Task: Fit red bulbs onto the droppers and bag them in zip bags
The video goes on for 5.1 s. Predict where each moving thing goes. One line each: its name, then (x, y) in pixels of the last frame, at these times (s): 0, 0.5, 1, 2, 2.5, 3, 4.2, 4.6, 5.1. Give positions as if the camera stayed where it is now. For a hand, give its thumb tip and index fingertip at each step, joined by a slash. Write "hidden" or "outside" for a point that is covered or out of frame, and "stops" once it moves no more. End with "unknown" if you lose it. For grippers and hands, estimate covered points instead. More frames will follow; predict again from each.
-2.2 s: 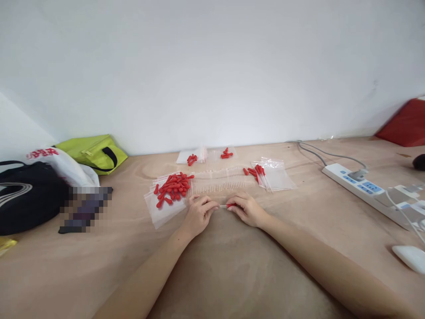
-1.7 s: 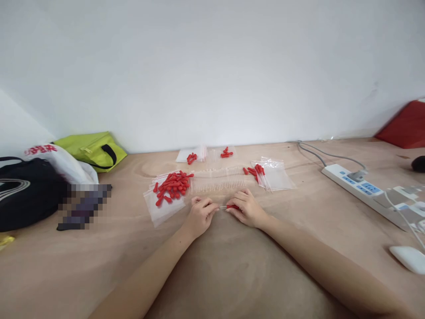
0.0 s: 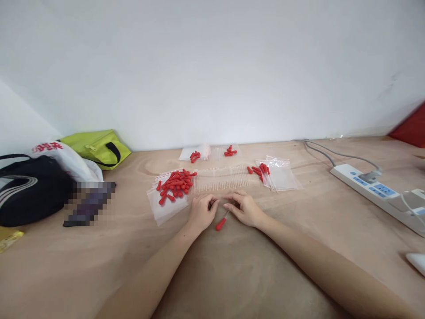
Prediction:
red rubber bulb: (220, 224) (222, 227) (253, 159) hidden hidden hidden hidden hidden hidden
clear glass dropper tube: (227, 214) (231, 216) (260, 170) hidden hidden hidden hidden hidden hidden
red rubber bulb: hidden hidden hidden hidden (257, 177) (247, 183) (231, 203) (230, 205) (231, 208)
clear glass dropper tube: hidden hidden hidden hidden (214, 172) (215, 168) (222, 203) (222, 206) (222, 208)
left hand: (218, 202)/(217, 206) (217, 202)/(217, 207) (217, 202)/(217, 206) (215, 199)/(215, 203) (217, 174)/(211, 174) (213, 171)/(212, 174) (217, 204)/(219, 204) (219, 206)/(222, 207) (220, 207)/(223, 208)
right hand: (225, 205)/(222, 202) (236, 213)/(237, 214) (260, 173)/(258, 170) (260, 180)/(258, 178) (259, 181)/(256, 178) (249, 183)/(241, 179) (229, 204)/(227, 202) (228, 206)/(227, 207) (228, 209)/(228, 210)

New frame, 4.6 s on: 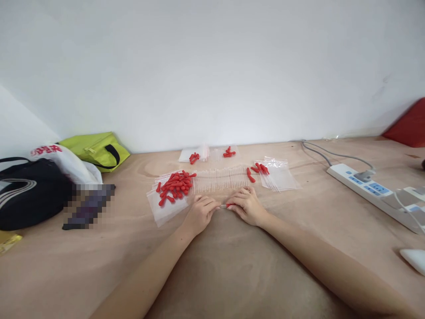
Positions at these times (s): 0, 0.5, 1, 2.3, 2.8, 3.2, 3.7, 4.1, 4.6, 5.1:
red rubber bulb: (230, 206) (231, 208) (235, 205) (256, 164) hidden hidden hidden hidden hidden hidden
clear glass dropper tube: (222, 206) (222, 209) (224, 206) (256, 183) hidden hidden hidden hidden hidden hidden
red rubber bulb: (252, 179) (252, 179) (252, 179) (252, 179) (251, 179) (241, 186) (233, 200) stops
clear glass dropper tube: hidden hidden hidden hidden hidden hidden (197, 180) (211, 184) (221, 203) (222, 202)
left hand: (219, 206)/(222, 208) (220, 208)/(223, 208) (220, 208)/(221, 206) (218, 206)/(220, 204) (217, 207)/(219, 205) (202, 191)/(198, 190) (196, 179)/(191, 182) (206, 187)/(203, 189) (218, 205)/(215, 204) (218, 202)/(217, 203)
right hand: (228, 206)/(227, 207) (228, 210)/(228, 210) (231, 206)/(232, 207) (252, 171)/(251, 166) (251, 177)/(255, 178) (242, 188)/(245, 188) (234, 201)/(236, 201) (234, 200)/(238, 200) (233, 201)/(231, 198) (235, 202)/(231, 201)

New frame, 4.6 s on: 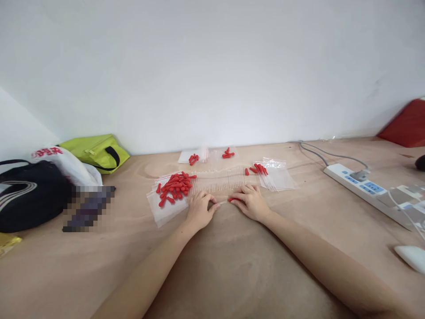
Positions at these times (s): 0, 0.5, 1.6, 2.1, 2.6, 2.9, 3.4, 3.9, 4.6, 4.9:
red rubber bulb: (234, 200) (233, 201) (231, 205) (232, 207) (230, 208) (229, 207) (236, 188) (266, 164) hidden hidden
clear glass dropper tube: (220, 203) (221, 203) (223, 205) (224, 207) (222, 209) (222, 208) (225, 198) (270, 182) hidden hidden
left hand: (217, 206)/(215, 205) (218, 203)/(216, 204) (220, 204)/(221, 207) (221, 206)/(222, 209) (221, 206)/(224, 210) (222, 205)/(225, 208) (222, 206)/(223, 205) (224, 210)/(226, 204) (217, 205)/(217, 203) (210, 193)/(210, 193)
right hand: (232, 201)/(230, 198) (234, 202)/(230, 201) (232, 207)/(226, 207) (229, 210)/(228, 209) (226, 210)/(227, 210) (225, 209)/(226, 208) (230, 194)/(232, 186) (265, 167)/(268, 158) (254, 169)/(255, 171) (256, 169)/(255, 171)

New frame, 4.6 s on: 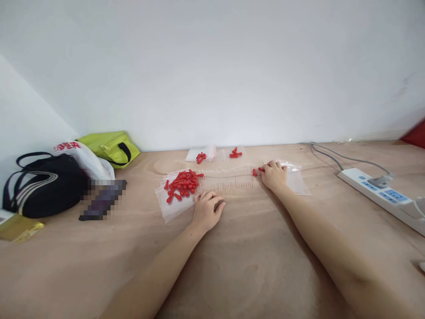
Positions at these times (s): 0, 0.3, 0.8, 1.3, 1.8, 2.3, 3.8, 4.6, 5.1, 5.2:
red rubber bulb: (262, 169) (261, 169) (245, 191) (241, 198) (240, 201) (240, 198) (239, 204) (241, 199) (246, 181) (256, 165)
clear glass dropper tube: hidden hidden (214, 178) (217, 176) (227, 203) (228, 200) (231, 205) (231, 201) (237, 194) (253, 185)
left hand: (223, 204)/(224, 202) (217, 192)/(217, 191) (216, 179)/(213, 179) (216, 178)/(214, 180) (222, 207)/(220, 206) (224, 201)/(221, 203) (229, 205)/(230, 209) (228, 203)/(228, 204) (230, 200)/(232, 201) (229, 200)/(230, 199)
right hand: (263, 170)/(263, 171) (264, 170)/(263, 171) (248, 193)/(246, 193) (243, 200)/(238, 197) (241, 202)/(237, 200) (241, 200)/(236, 200) (237, 208)/(234, 207) (238, 204)/(236, 202) (241, 186)/(237, 186) (252, 173)/(249, 176)

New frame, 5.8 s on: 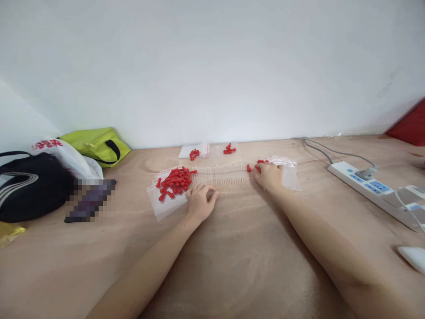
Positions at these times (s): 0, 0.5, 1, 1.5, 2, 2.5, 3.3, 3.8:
red rubber bulb: (248, 168) (249, 166) (234, 196) (233, 197) (233, 197) (233, 197) (231, 203) (231, 202)
clear glass dropper tube: hidden (211, 174) (215, 170) (219, 200) (221, 198) (223, 199) (224, 202) (224, 202)
left hand: (216, 193)/(215, 193) (213, 175)/(210, 175) (212, 172)/(210, 174) (216, 200)/(214, 198) (219, 199)/(217, 201) (221, 198)/(221, 202) (221, 200)/(222, 204) (221, 201)/(222, 206)
right hand: (257, 169)/(257, 171) (249, 166)/(251, 172) (233, 200)/(232, 195) (233, 199)/(228, 195) (234, 197)/(229, 198) (232, 200)/(226, 197) (231, 205)/(226, 202) (230, 204)/(227, 203)

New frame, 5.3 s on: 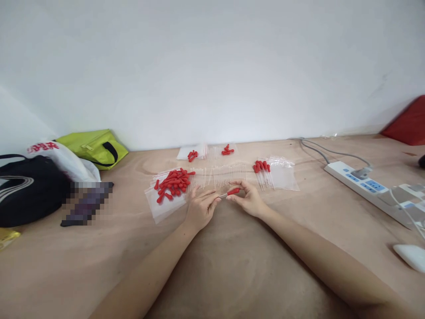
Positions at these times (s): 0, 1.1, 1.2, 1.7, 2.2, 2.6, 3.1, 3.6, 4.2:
red rubber bulb: hidden hidden hidden (185, 185) (194, 182) (211, 201) (214, 198) (214, 200) (215, 203)
clear glass dropper tube: hidden hidden (248, 177) (244, 176) (229, 191) (227, 198) (226, 197) (226, 198) (225, 202)
left hand: (218, 198)/(222, 199) (221, 203)/(224, 196) (221, 203)/(224, 196) (190, 183)/(188, 181) (196, 184)/(197, 183) (215, 204)/(213, 207) (214, 199)/(218, 198) (214, 200)/(218, 200) (216, 204)/(219, 207)
right hand: (228, 197)/(228, 186) (255, 170)/(256, 170) (249, 174)/(250, 173) (247, 176)/(248, 177) (240, 194)/(233, 192) (237, 198)/(231, 198) (234, 197)/(231, 198) (235, 197)/(231, 199) (232, 201)/(229, 203)

